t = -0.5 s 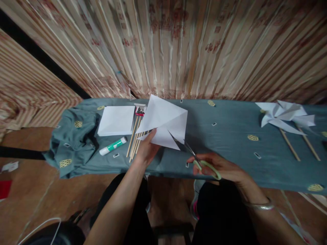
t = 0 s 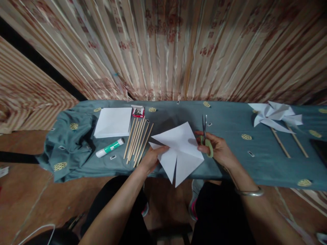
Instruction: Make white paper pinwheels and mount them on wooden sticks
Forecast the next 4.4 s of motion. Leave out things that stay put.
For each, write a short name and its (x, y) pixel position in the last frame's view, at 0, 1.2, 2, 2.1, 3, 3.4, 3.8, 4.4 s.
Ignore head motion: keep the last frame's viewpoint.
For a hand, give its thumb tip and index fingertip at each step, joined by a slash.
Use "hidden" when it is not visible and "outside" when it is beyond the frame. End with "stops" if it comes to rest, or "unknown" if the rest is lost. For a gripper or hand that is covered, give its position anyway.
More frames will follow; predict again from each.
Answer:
white paper square with diagonal cuts: (178, 150) (174, 132) (162, 124) stops
scissors with pale green handles: (204, 135) (198, 131) (187, 153) stops
left hand: (170, 147)/(167, 142) (174, 139)/(169, 133) (164, 136)/(157, 122) stops
right hand: (196, 148)/(195, 135) (185, 138)/(188, 134) (186, 164)/(180, 161) (186, 164)/(180, 161) (184, 165)/(180, 161) (184, 166)/(180, 161) (184, 167)/(179, 162) (183, 169)/(179, 162)

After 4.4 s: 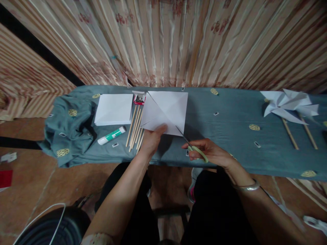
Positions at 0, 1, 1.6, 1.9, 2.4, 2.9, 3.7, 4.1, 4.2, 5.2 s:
white paper square with diagonal cuts: (166, 113) (169, 115) (171, 116) (172, 116) (172, 117) (173, 117) (174, 118) (173, 118) (173, 117) (173, 124)
scissors with pale green handles: (189, 144) (188, 143) (187, 142) (188, 142) (188, 143) (189, 142) (189, 141) (188, 141) (189, 141) (218, 122)
left hand: (168, 125)/(160, 112) (171, 128)/(164, 115) (172, 129)/(166, 117) (173, 130)/(167, 118) (173, 130)/(168, 119) (174, 131)/(169, 122) (175, 132)/(170, 123) (175, 132)/(169, 122) (175, 131)/(170, 121) (168, 137)/(168, 129)
right hand: (187, 158)/(182, 151) (186, 156)/(181, 150) (185, 154)/(181, 150) (183, 154)/(181, 150) (183, 155)/(180, 150) (184, 156)/(183, 150) (183, 152)/(184, 152) (182, 152)/(183, 152) (183, 151)/(183, 151) (219, 125)/(206, 125)

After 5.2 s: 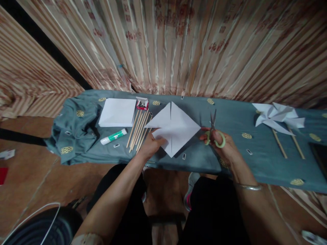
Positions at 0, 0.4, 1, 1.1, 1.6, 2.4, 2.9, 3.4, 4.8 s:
white paper square with diagonal cuts: (172, 129) (179, 141) (168, 129) (163, 122) (159, 119) (161, 120) (161, 120) (161, 119) (168, 123)
scissors with pale green handles: (213, 129) (202, 129) (193, 129) (191, 132) (184, 148) (182, 146) stops
left hand: (167, 140)/(167, 133) (170, 141)/(173, 138) (164, 128)/(161, 120) (158, 125)/(155, 117) (153, 120)/(152, 113) (155, 121)/(156, 115) (155, 121)/(155, 115) (154, 121)/(154, 114) (161, 125)/(159, 116)
right hand: (212, 131)/(202, 131) (192, 136)/(194, 129) (186, 131)/(186, 130) (188, 134)/(183, 136) (185, 154)/(177, 156) (182, 152)/(177, 155) (178, 156)/(177, 154) stops

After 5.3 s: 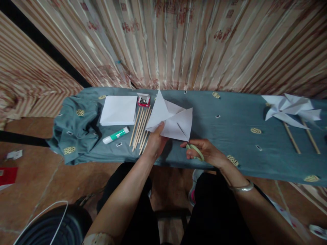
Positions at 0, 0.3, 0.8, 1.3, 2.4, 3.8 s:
white paper square with diagonal cuts: (171, 120) (173, 120) (172, 119) (174, 120) (172, 120) (179, 132)
scissors with pale green handles: (188, 142) (189, 142) (190, 142) (189, 142) (192, 147) (218, 132)
left hand: (164, 122)/(163, 113) (167, 121)/(166, 114) (167, 121)/(167, 113) (168, 121)/(170, 114) (164, 121)/(167, 114) (170, 142)/(165, 128)
right hand: (183, 153)/(180, 149) (183, 154)/(183, 150) (182, 153)/(178, 143) (182, 152)/(178, 141) (192, 163)/(184, 142) (201, 133)/(193, 132)

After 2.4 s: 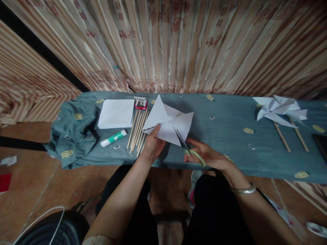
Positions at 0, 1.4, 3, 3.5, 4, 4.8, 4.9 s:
white paper square with diagonal cuts: (169, 122) (175, 134) stops
scissors with pale green handles: (188, 148) (214, 133) stops
left hand: (160, 123)/(163, 117) (167, 144)/(162, 130) (181, 181)/(179, 179) (192, 168)/(185, 162) (186, 167)/(184, 164) (190, 182)/(185, 177) (190, 158)/(184, 160)
right hand: (187, 163)/(180, 144) (196, 134)/(188, 133) unknown

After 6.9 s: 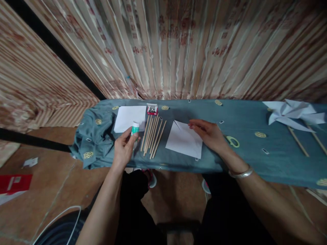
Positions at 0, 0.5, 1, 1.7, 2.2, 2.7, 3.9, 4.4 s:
green and white glue stick: (135, 131) (197, 140) (206, 127) (189, 131) (184, 131) (183, 132) (197, 126) (194, 129)
white glue stick cap: (151, 148) (188, 151) (182, 144) (174, 136) (167, 130) hidden hidden hidden
left hand: (140, 134)/(139, 130) (194, 140)/(196, 152) (193, 143)/(190, 139) (187, 136)/(183, 128) (180, 129)/(174, 123) (178, 127)/(174, 122) (179, 131)/(176, 122) (181, 151)/(191, 146)
right hand: (190, 128)/(187, 124) (198, 139)/(191, 135) (207, 121)/(207, 124) (193, 128)/(191, 127) (192, 133)/(188, 134) (187, 139)/(185, 133) (203, 127)/(203, 127) (194, 130)/(196, 124)

